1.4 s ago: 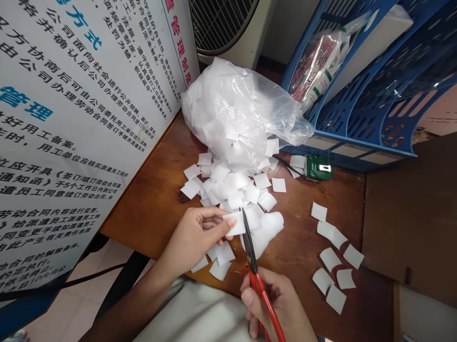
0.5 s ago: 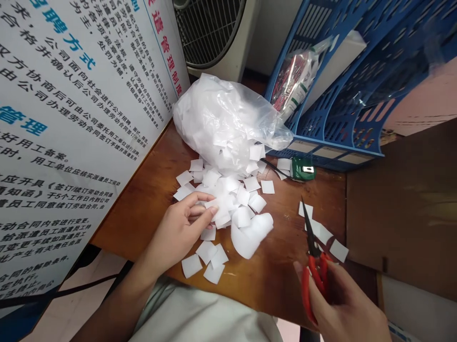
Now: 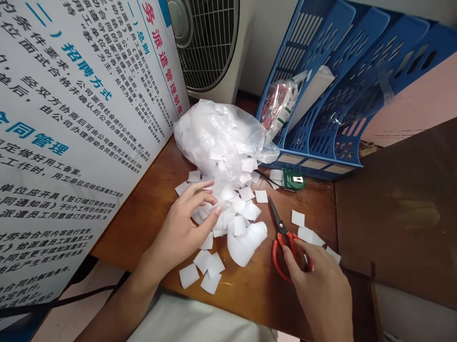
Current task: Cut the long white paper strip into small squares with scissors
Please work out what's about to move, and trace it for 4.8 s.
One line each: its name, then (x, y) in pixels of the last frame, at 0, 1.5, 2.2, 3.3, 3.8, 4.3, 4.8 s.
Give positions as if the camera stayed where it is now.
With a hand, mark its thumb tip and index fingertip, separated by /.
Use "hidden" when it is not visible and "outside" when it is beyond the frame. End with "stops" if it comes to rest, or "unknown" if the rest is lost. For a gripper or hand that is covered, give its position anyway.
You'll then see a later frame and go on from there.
red-handled scissors: (283, 234) (291, 241) stops
long white paper strip: (246, 241) (259, 260) (259, 269) (340, 226) (354, 227) (278, 202) (242, 240)
left hand: (218, 209)/(216, 209) (256, 276)/(251, 279) (245, 298)/(239, 301) (193, 221)/(182, 231) (189, 217)/(178, 225) (206, 233)/(195, 240) (230, 238)/(224, 243)
right hand: (287, 248)/(292, 243) (273, 255)/(273, 249) (271, 303)/(244, 249) unknown

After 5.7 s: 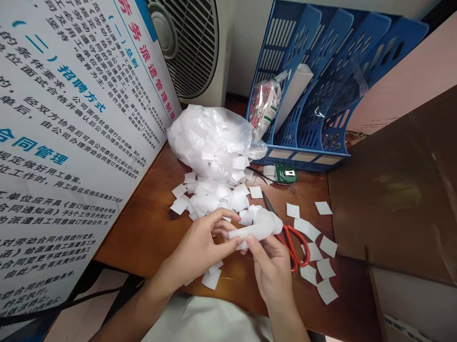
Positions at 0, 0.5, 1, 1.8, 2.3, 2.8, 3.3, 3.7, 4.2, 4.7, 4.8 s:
red-handled scissors: (284, 230) (284, 230) (284, 230) (278, 228) (305, 274) (270, 266) (237, 260) (235, 258) (235, 261) (238, 266) (238, 266)
long white paper strip: (260, 227) (259, 227) (259, 227) (244, 216) (242, 215) (243, 219) (243, 220) stops
left hand: (242, 239)/(240, 222) (246, 241)/(248, 230) (244, 237)/(247, 235) (219, 221)/(217, 219) (217, 219)/(216, 218) (218, 224)/(218, 222) (219, 225)/(219, 224) (220, 225)/(220, 225) (219, 227)/(220, 225) stops
right hand: (249, 239)/(245, 231) (248, 237)/(245, 234) (247, 238)/(246, 237) (286, 248)/(287, 237) (294, 295)/(305, 268) unknown

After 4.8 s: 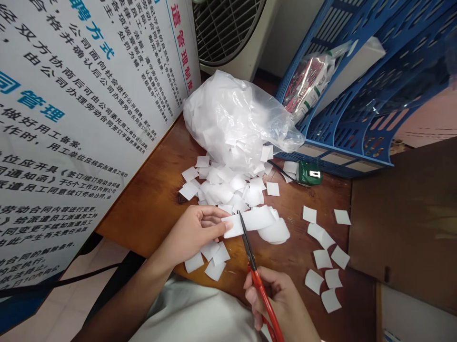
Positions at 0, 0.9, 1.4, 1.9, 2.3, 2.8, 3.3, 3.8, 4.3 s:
red-handled scissors: (254, 270) (265, 267) (272, 275) stops
long white paper strip: (265, 222) (268, 226) (274, 222) (282, 231) (281, 226) (282, 229) (280, 229) stops
small white paper square: (232, 226) (209, 198) hidden hidden hidden hidden hidden hidden hidden
left hand: (236, 225)/(233, 221) (220, 202)/(214, 202) (229, 205)/(229, 206) (260, 249)/(253, 248) (264, 237)/(257, 232) (270, 233)/(268, 223) (267, 233)/(268, 218) (266, 234)/(269, 222) (264, 234)/(265, 222)
right hand: (241, 286)/(246, 296) (266, 285)/(269, 278) (252, 230)/(255, 238) (273, 232)/(268, 236) (269, 237)/(264, 235) (273, 235)/(270, 239) (271, 235)/(271, 231) (269, 234)/(269, 231) (267, 233)/(266, 231)

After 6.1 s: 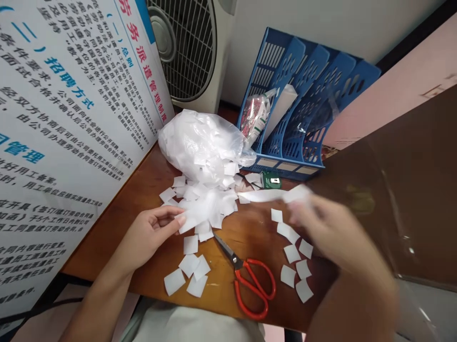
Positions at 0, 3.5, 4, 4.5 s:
long white paper strip: (239, 199) (232, 212) stops
left hand: (188, 217)/(188, 214) (222, 223)/(226, 225) stops
right hand: (299, 204)/(305, 214) (333, 109)/(334, 120) (347, 118)/(351, 124) unknown

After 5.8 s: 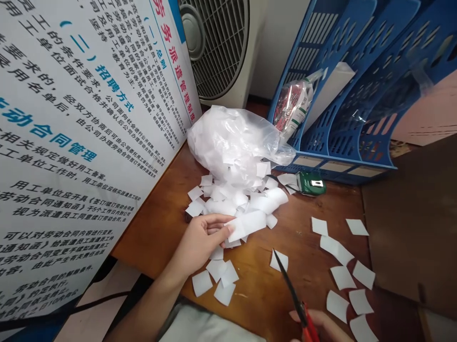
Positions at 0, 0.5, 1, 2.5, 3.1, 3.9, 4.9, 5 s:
red-handled scissors: hidden hidden hidden (267, 285) (266, 286) (279, 288) (270, 276) (270, 276)
long white paper strip: (257, 213) (255, 215) (256, 217) (256, 222) (256, 222) (266, 208) (276, 221) (280, 222)
small white paper square: hidden hidden hidden hidden (239, 240) (232, 233) hidden hidden
left hand: (237, 226)/(236, 221) (237, 230)/(236, 226) (242, 233)/(242, 230) (242, 236)/(243, 231) (242, 236)/(242, 231) (232, 230)/(231, 225) (266, 239)/(260, 244) (272, 243)/(266, 247)

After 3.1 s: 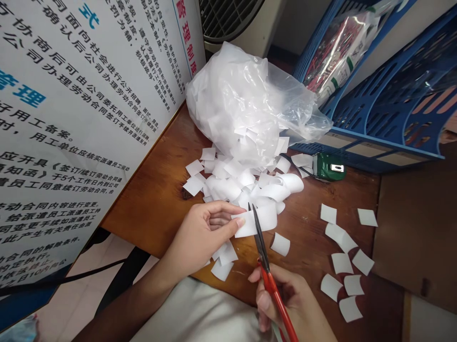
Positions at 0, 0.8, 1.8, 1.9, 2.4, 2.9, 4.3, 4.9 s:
red-handled scissors: (266, 269) (276, 268) (271, 260) stops
long white paper strip: (266, 207) (280, 192) (290, 208) (296, 210) (315, 228) (319, 231) (288, 216) (291, 216)
small white paper square: (243, 224) (236, 217) hidden hidden hidden hidden hidden hidden
left hand: (248, 220)/(247, 214) (236, 214)/(235, 207) (280, 230)/(271, 233) (287, 234)/(278, 237) (322, 251)/(305, 247) (322, 252)/(303, 246) (300, 260)/(292, 233) (295, 250)/(290, 226)
right hand: (254, 287)/(250, 287) (269, 287)/(275, 283) (295, 223)/(285, 207) (300, 229)/(291, 210) (321, 253)/(341, 228) (317, 255)/(356, 238) (305, 244)/(307, 225) (304, 243)/(302, 233)

